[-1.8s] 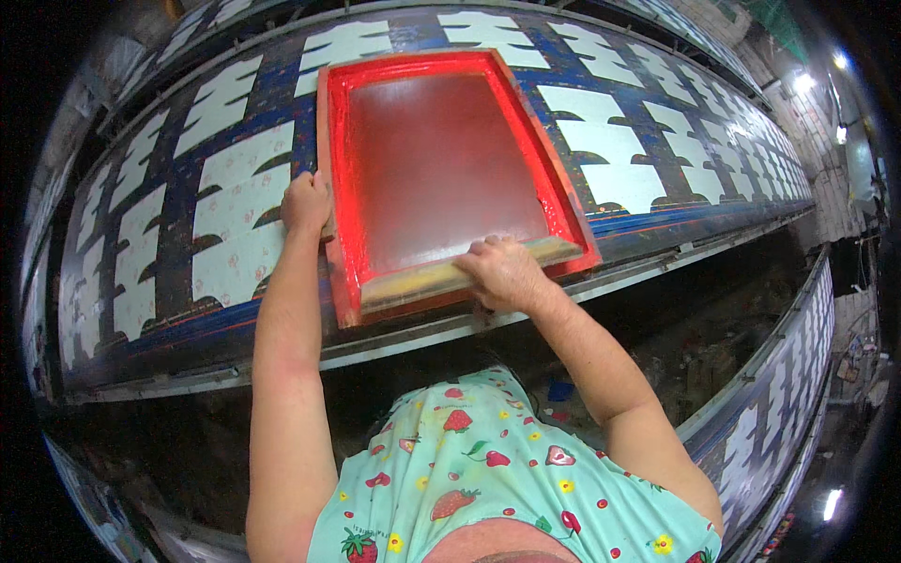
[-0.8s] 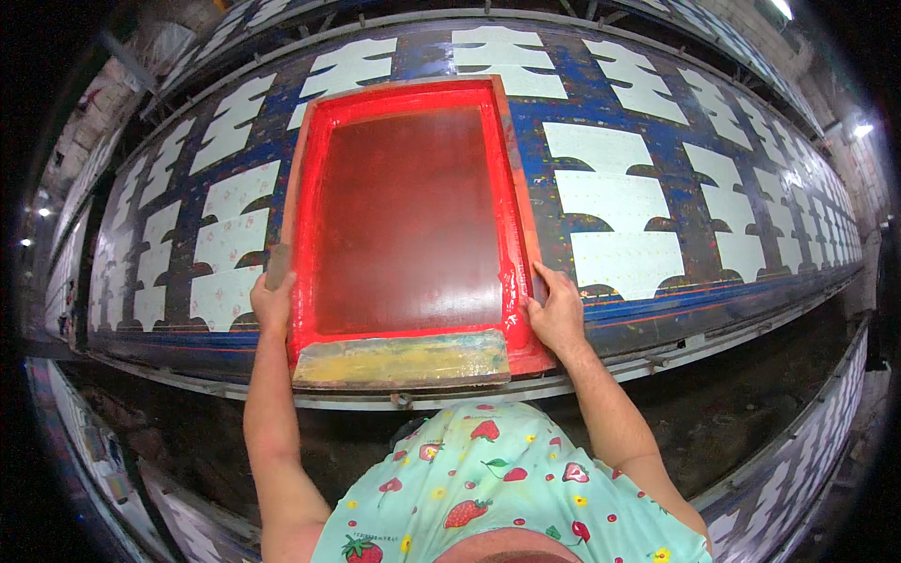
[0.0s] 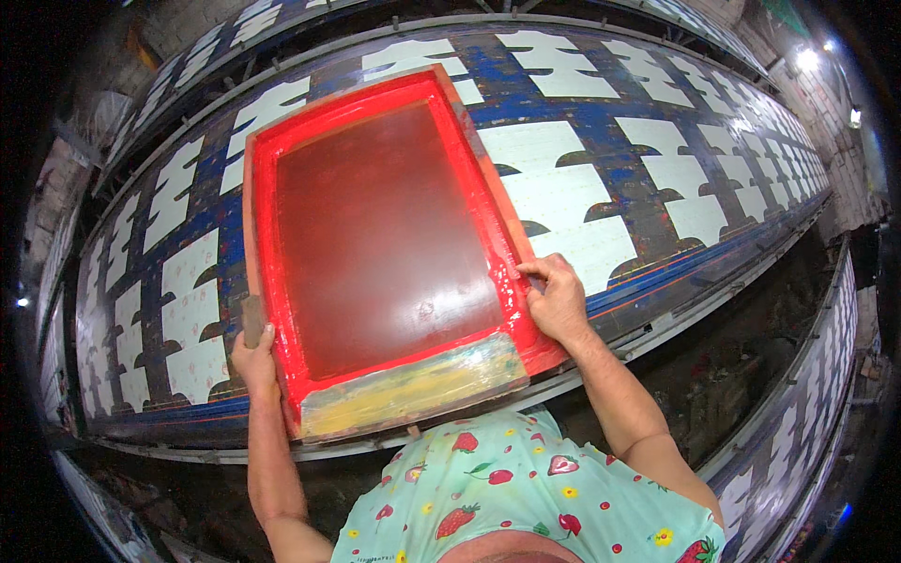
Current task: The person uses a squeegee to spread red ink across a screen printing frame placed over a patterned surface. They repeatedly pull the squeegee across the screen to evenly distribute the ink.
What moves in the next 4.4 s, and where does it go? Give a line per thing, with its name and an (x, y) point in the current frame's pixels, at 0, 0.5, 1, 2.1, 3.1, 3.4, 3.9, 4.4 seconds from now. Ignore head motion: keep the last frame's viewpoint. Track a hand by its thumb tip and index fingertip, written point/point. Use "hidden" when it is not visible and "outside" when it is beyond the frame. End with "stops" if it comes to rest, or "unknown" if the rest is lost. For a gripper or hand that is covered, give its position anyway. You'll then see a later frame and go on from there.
red screen printing frame: (380, 236) (509, 210) (535, 206) (543, 207) (533, 213) stops
wooden squeegee: (414, 388) (554, 349) (587, 335) (597, 326) (504, 103) (505, 97) (542, 169) (595, 306)
left hand: (269, 326)/(261, 323) (398, 291)/(379, 288) (450, 278)/(425, 276) (458, 261)/(436, 251) (456, 283)/(429, 272) (455, 284)/(427, 276) (444, 277)/(424, 266) (452, 258)/(422, 249)
right hand: (536, 288)/(523, 269) (642, 263)/(633, 246) (662, 254)/(658, 238) (617, 325)/(595, 314) (512, 102)/(496, 98) (511, 98)/(493, 92) (551, 173)/(536, 169) (606, 306)/(588, 298)

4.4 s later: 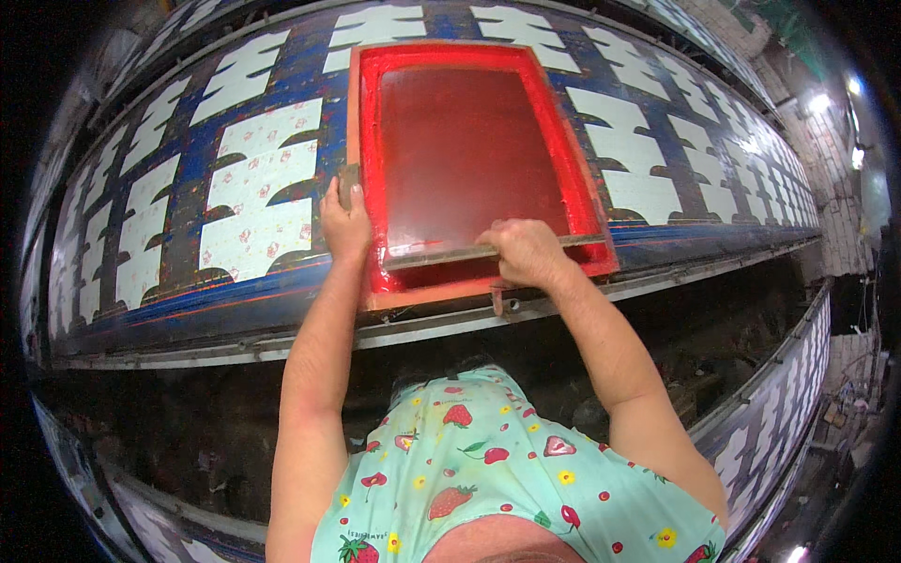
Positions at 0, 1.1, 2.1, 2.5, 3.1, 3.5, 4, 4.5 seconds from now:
red screen printing frame: (467, 162) (468, 159) (553, 142) (609, 155) (617, 159) (615, 162) (625, 163) (624, 159)
wooden squeegee: (493, 252) (478, 285) (578, 259) (638, 261) (646, 260) (657, 251) (666, 244) (648, 205)
left hand: (355, 187)/(334, 179) (335, 211)/(324, 210) (436, 178)/(421, 173) (533, 189)/(515, 182) (558, 190)/(539, 185) (566, 187)/(541, 184) (570, 171)/(549, 166) (569, 175)/(548, 168)
right hand: (504, 253)/(485, 242) (579, 226)/(584, 198) (653, 209)/(649, 196) (687, 222)/(685, 208) (693, 221)/(693, 208) (680, 265)/(672, 248) (679, 245)/(664, 236) (654, 210)/(644, 196)

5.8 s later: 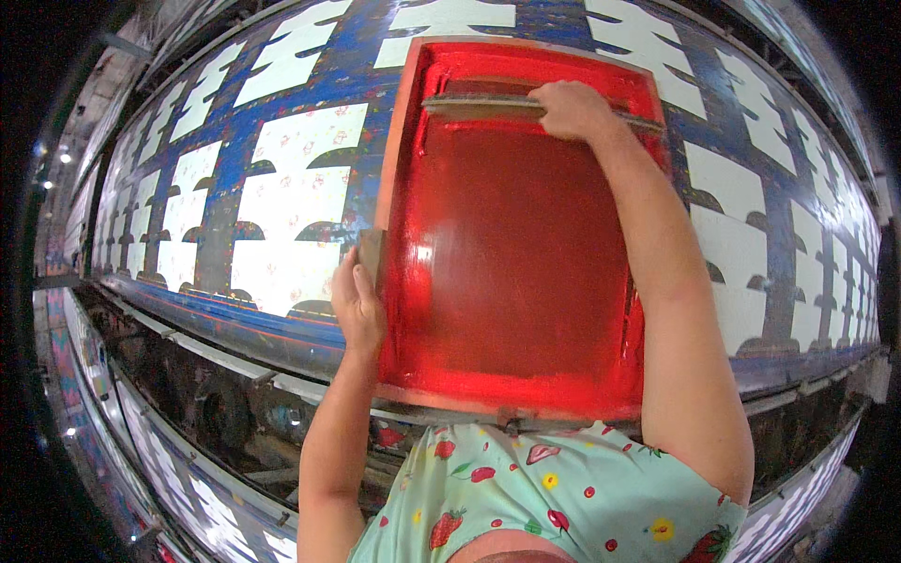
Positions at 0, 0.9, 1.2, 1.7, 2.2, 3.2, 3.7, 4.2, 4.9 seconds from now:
red screen printing frame: (524, 222) (533, 230) (532, 214) (541, 223) (548, 220) (710, 249) stops
wooden squeegee: (543, 111) (515, 387) (514, 393) (499, 375) (506, 389) (694, 384) (700, 383) (715, 385) (721, 378)
left hand: (357, 265)/(353, 249) (394, 242)/(364, 224) (385, 246)/(363, 239) (367, 250)/(356, 248) (365, 256)/(357, 253) (616, 282)/(600, 272) (631, 286)/(616, 275) (624, 346)/(622, 317) (543, 545)/(553, 530)
right hand: (551, 117)/(536, 108) (492, 405)/(510, 380) (525, 413)/(535, 381) (631, 340)/(653, 306) (649, 347)/(654, 325) (763, 341)/(766, 323) (767, 341)/(769, 327) (714, 405)/(717, 387) (729, 387)/(721, 370)

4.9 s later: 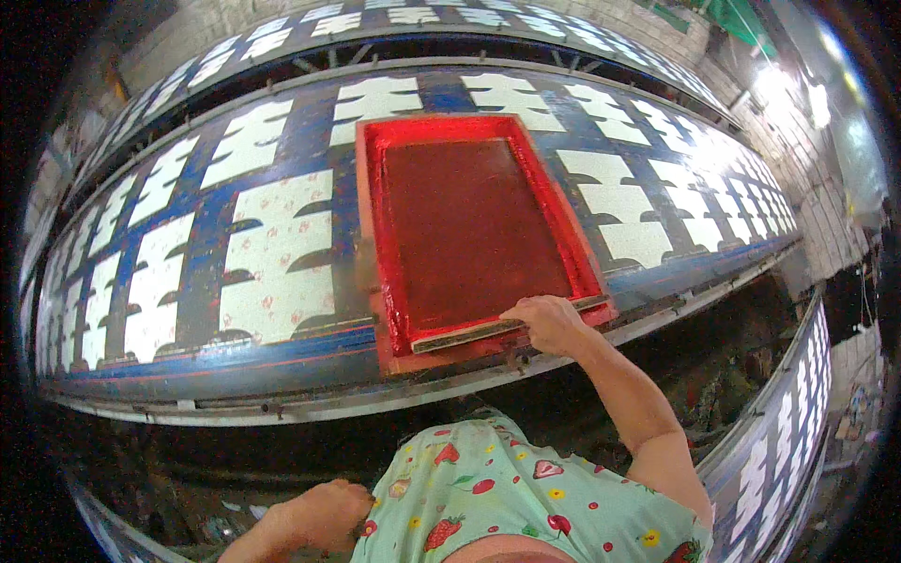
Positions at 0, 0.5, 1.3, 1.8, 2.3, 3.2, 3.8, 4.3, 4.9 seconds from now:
red screen printing frame: (472, 228) (472, 228) (472, 228) (472, 228) (472, 228) (467, 233) (472, 229) (530, 208) (602, 211)
wooden squeegee: (510, 325) (479, 240) (444, 132) (459, 178) (496, 300) (492, 345) (503, 343) (564, 313) (638, 300)
left hand: (350, 537)/(360, 521) (385, 504)/(392, 491) (452, 505)/(448, 493) (423, 510)/(420, 497) (351, 387)/(346, 370) (359, 274)/(341, 272) (358, 276)/(346, 278) (425, 244)/(412, 241) (542, 240)/(528, 236)
right hand: (527, 329)/(504, 317) (496, 242)/(475, 233) (452, 131)/(439, 126) (469, 179)/(456, 174) (508, 301)/(492, 293) (583, 288)/(586, 263) (588, 270)/(583, 253) (630, 250)/(624, 236) (679, 249)/(675, 238)

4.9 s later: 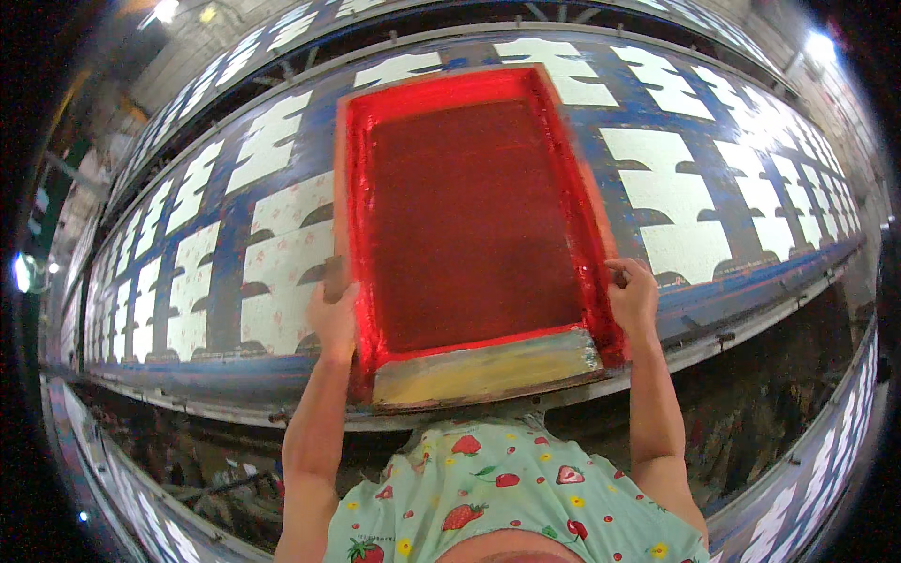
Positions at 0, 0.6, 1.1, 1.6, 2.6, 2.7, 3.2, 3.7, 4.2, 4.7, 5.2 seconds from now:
red screen printing frame: (470, 228) (490, 230) (486, 227) (485, 235) (474, 231) (474, 231) (474, 231) (474, 231) (491, 240) (494, 237) (503, 230)
wooden squeegee: (487, 370) (516, 366) (516, 353) (524, 359) (480, 118) (480, 109) (486, 127) (523, 262) (515, 352) (513, 346) (515, 369)
left hand: (352, 285)/(338, 279) (389, 283)/(367, 275) (402, 279)/(380, 272) (388, 267)/(369, 260) (368, 288)/(362, 280) (370, 286)/(363, 278) (375, 275)/(368, 272) (381, 262)/(370, 256) (403, 262)/(371, 254) (391, 272)/(367, 272) (383, 287)/(367, 284)
right hand: (614, 284)/(610, 264) (635, 284)/(634, 266) (561, 362)/(535, 343) (544, 365)/(521, 346) (487, 119)/(473, 115) (486, 108)/(469, 102) (498, 127)/(485, 118) (545, 262)/(521, 251) (522, 375)/(515, 343) (611, 318)/(607, 293) (623, 289)/(628, 250)

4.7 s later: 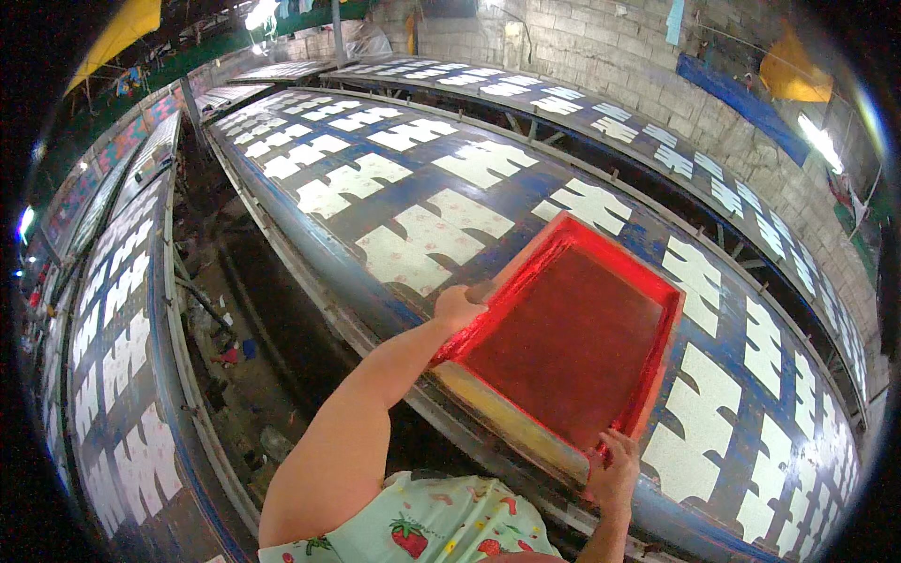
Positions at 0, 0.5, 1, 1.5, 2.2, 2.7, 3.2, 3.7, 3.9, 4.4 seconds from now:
red screen printing frame: (566, 345) (574, 348) (589, 351) (651, 382) (697, 429) stops
wooden squeegee: (510, 421) (497, 435) (505, 433) (585, 474) (646, 527) (651, 522) (664, 512) (662, 519) (676, 488) (712, 379)
left hand: (486, 309)/(470, 296) (472, 311)/(465, 300) (469, 303)/(463, 295) (540, 332)/(535, 321) (624, 411)/(619, 397) (620, 414)/(612, 399) (632, 410)/(614, 388) (637, 403)/(620, 385) (633, 404)/(618, 386) (621, 407)/(610, 392)
right hand: (589, 457)/(602, 437) (612, 455)/(639, 431) (632, 444)/(638, 423) (692, 472)/(695, 454) (720, 513)/(727, 499) (683, 541)/(694, 522) (667, 525)/(665, 504) (665, 530)/(667, 509) (679, 498)/(680, 477) (713, 382)/(710, 371)

